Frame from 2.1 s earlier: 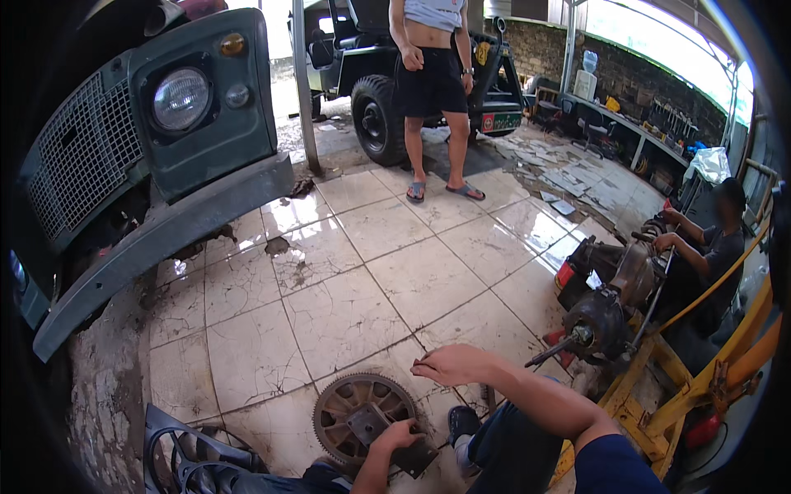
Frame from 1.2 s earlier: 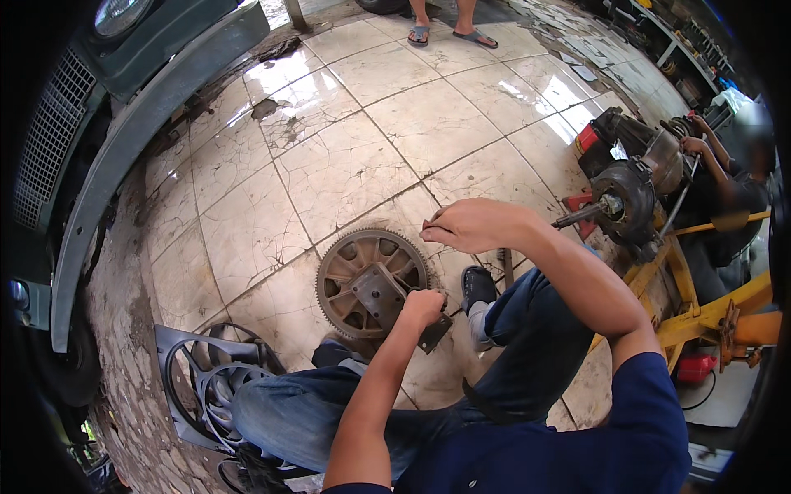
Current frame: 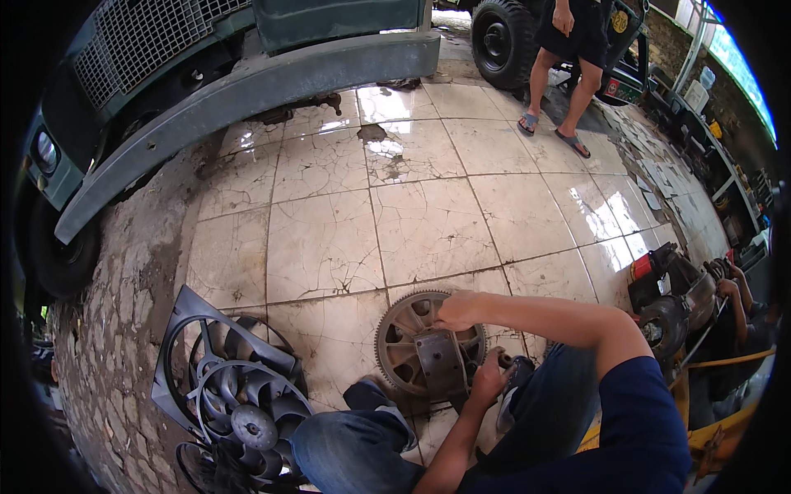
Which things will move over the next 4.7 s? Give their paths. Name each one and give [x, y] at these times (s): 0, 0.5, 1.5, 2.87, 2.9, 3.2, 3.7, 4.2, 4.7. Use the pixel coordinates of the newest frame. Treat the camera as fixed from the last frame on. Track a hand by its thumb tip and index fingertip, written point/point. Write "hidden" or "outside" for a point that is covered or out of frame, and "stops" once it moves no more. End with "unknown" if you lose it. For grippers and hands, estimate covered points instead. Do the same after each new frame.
small dark metal bushing: [504, 361] [441, 298] [393, 289] [481, 287] [480, 285] [470, 281] [454, 280] [452, 309] [482, 312]
red sandpaper with grey backing: [450, 284] [448, 270] [413, 275] [504, 276] [506, 275] [498, 270] [478, 267] [473, 300] [509, 300]
left hand: [509, 366]/[501, 353] [453, 296]/[436, 286] [405, 290]/[387, 282] [493, 290]/[476, 279] [493, 288]/[475, 277] [485, 285]/[466, 273] [475, 286]/[451, 271] [467, 316]/[446, 299] [488, 325]/[469, 300]
right hand: [435, 329]/[451, 323] [444, 275]/[449, 282] [409, 275]/[399, 277] [506, 281]/[498, 287] [509, 282]/[500, 288] [503, 279]/[489, 278] [487, 274]/[465, 266] [476, 309]/[458, 298] [513, 304]/[492, 295]

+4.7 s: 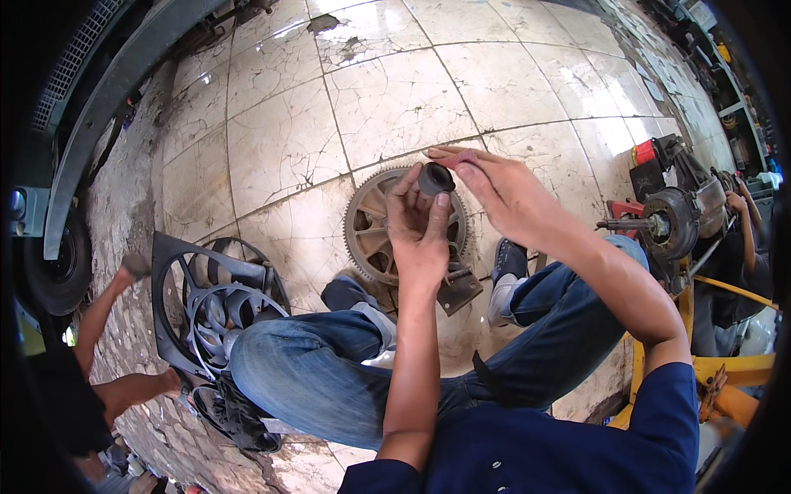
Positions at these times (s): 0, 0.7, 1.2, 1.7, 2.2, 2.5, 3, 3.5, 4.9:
small dark metal bushing: [435, 179] [418, 188] [433, 196] [435, 196] [435, 198] [437, 198] [434, 200] [437, 196] [453, 191]
red sandpaper with grey backing: [461, 159] [449, 169] [439, 168] [440, 169] [441, 171] [439, 170] [442, 171] [450, 177] [455, 165]
left hand: [444, 195]/[417, 166] [424, 192]/[400, 168] [445, 196]/[423, 184] [449, 196]/[427, 183] [450, 198]/[424, 183] [448, 201]/[426, 186] [449, 201]/[424, 189] [456, 204]/[432, 185] [460, 196]/[444, 182]
right hand: [462, 163]/[440, 156] [450, 180]/[436, 170] [445, 182]/[437, 178] [440, 185]/[438, 176] [444, 183]/[446, 178] [444, 186]/[443, 174] [445, 184]/[442, 176] [454, 188]/[446, 176] [465, 177]/[462, 173]

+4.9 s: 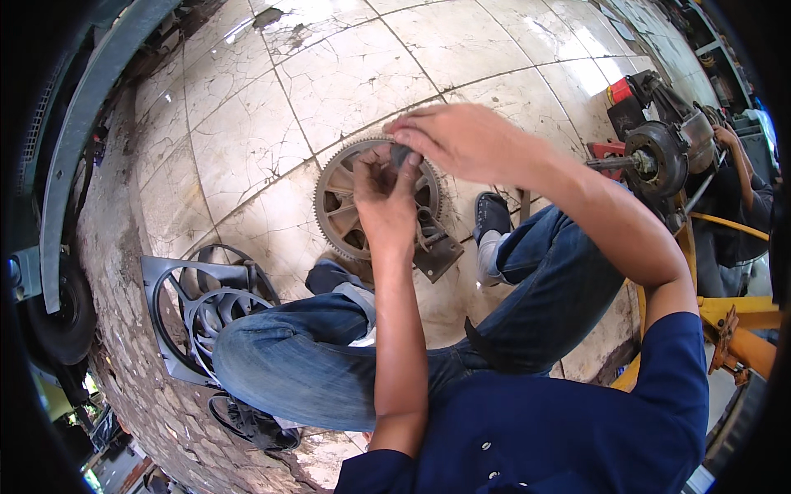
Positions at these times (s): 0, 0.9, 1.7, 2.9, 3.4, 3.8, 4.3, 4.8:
small dark metal bushing: [400, 154] [508, 142] hidden [398, 176] [407, 176] [384, 173] [381, 172] [377, 187]
red sandpaper with grey backing: [393, 127] [493, 83] [484, 72] [412, 171] [410, 150] [407, 169] [406, 151] [432, 157]
left hand: [408, 158]/[389, 147] [495, 163]/[498, 146] [506, 163]/[511, 157] [410, 194]/[369, 172] [413, 190]/[383, 168] [388, 187]/[364, 168] [374, 192]/[360, 166] [377, 216]/[350, 162]
right hand: [402, 137]/[404, 134] [489, 83]/[500, 95] [477, 63]/[487, 83] [411, 156]/[382, 158] [406, 156]/[390, 154] [404, 180]/[386, 160] [404, 157]/[391, 140] [451, 107]/[408, 139]

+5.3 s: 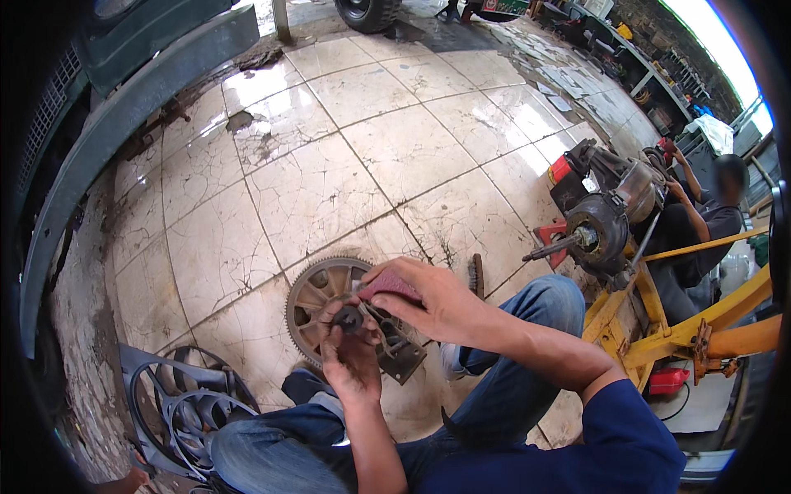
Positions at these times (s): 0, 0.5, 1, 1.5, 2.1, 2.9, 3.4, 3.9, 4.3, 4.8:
small dark metal bushing: [349, 320] [359, 318] [362, 327] [366, 338] [361, 337] [357, 334] [361, 332] [368, 335] stops
red sandpaper with grey backing: [391, 288] [383, 315] [365, 300] [365, 303] [382, 289] [383, 287] [388, 279] [381, 284] [380, 292] [381, 295]
left hand: [329, 327]/[335, 305] [358, 311]/[365, 312] [354, 312]/[359, 307] [353, 315]/[363, 314] [382, 325]/[372, 304] [369, 315]/[368, 307] [374, 320]/[363, 299] [388, 321]/[379, 313] [391, 328]/[379, 319] [392, 324]/[384, 317]
right hand: [379, 302]/[368, 280] [389, 336]/[381, 306] [384, 323]/[370, 306] [390, 324]/[380, 315] [404, 320]/[390, 309] [406, 323]/[394, 320] [409, 302]/[398, 295] [402, 314]/[392, 304] [409, 314]/[401, 304] [410, 316]/[400, 302]

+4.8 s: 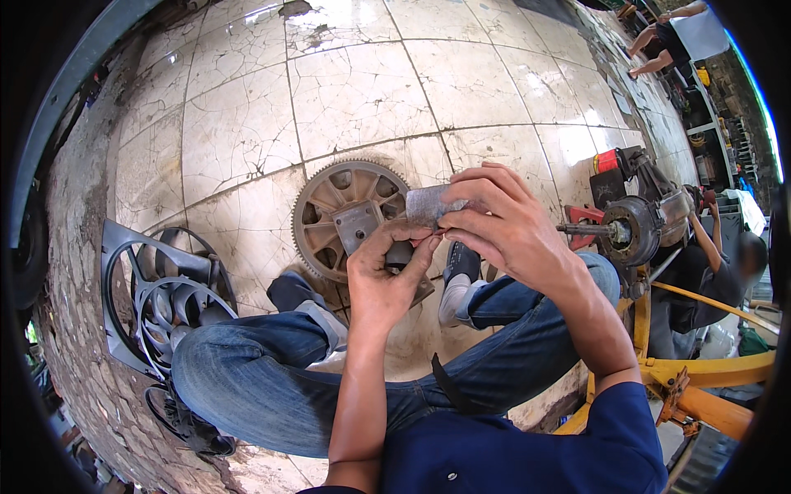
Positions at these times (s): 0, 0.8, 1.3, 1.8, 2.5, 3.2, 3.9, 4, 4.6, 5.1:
red sandpaper with grey backing: [431, 206] [430, 234] [422, 235] [445, 229] [440, 218] [437, 209] [440, 202] [437, 200] [443, 192] [447, 193]
left hand: [430, 243]/[425, 234] [437, 243]/[428, 233] [427, 239]/[413, 223] [425, 234]/[405, 211] [424, 233]/[400, 206] [422, 236]/[418, 222] [428, 238]/[417, 216] [430, 239]/[419, 214] [432, 240]/[417, 209] [431, 245]/[416, 216]
right hand: [459, 240]/[455, 219] [454, 237]/[443, 223] [448, 246]/[435, 228] [452, 245]/[438, 217] [450, 236]/[440, 205] [452, 244]/[439, 234] [452, 243]/[438, 228] [450, 242]/[438, 226] [452, 243]/[437, 230] [450, 245]/[435, 232]

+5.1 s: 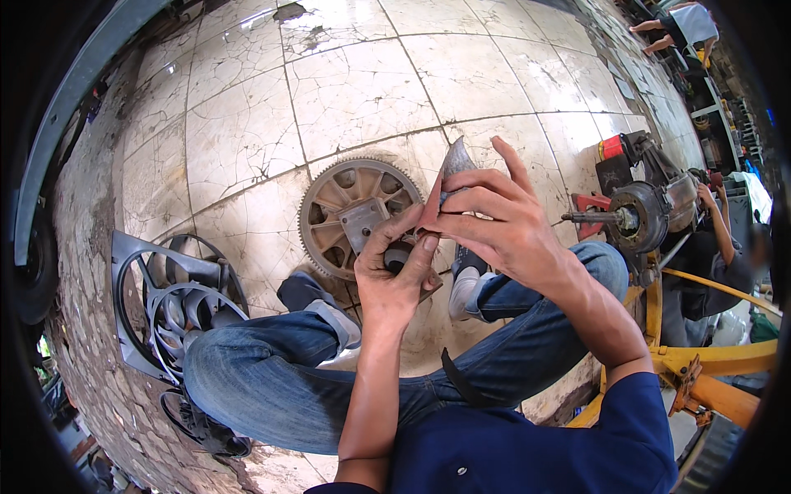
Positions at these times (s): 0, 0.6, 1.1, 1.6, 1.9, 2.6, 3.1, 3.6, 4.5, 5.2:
small dark metal bushing: [398, 257] [396, 258] [397, 255] [398, 254] [402, 255] [423, 236] [432, 239] [434, 243] [440, 240] [444, 245]
red sandpaper with grey backing: [446, 186] [427, 206] [434, 211] [444, 218] [427, 223] [466, 228] [460, 238] [455, 240] [481, 236] [486, 240]
left hand: [433, 239]/[417, 211] [425, 232]/[419, 218] [423, 229]/[419, 210] [409, 225]/[417, 227] [426, 229]/[427, 223] [443, 246]/[423, 194] [448, 257]/[435, 213] [446, 257]/[439, 220] [460, 267]/[440, 220] [456, 264]/[446, 226]
right hand: [452, 238]/[436, 226] [450, 237]/[435, 222] [457, 238]/[443, 221] [451, 236]/[448, 218] [452, 239]/[451, 223] [481, 237]/[480, 217] [479, 248]/[477, 230] [490, 250]/[477, 235] [485, 241]/[479, 220] [486, 262]/[469, 227]

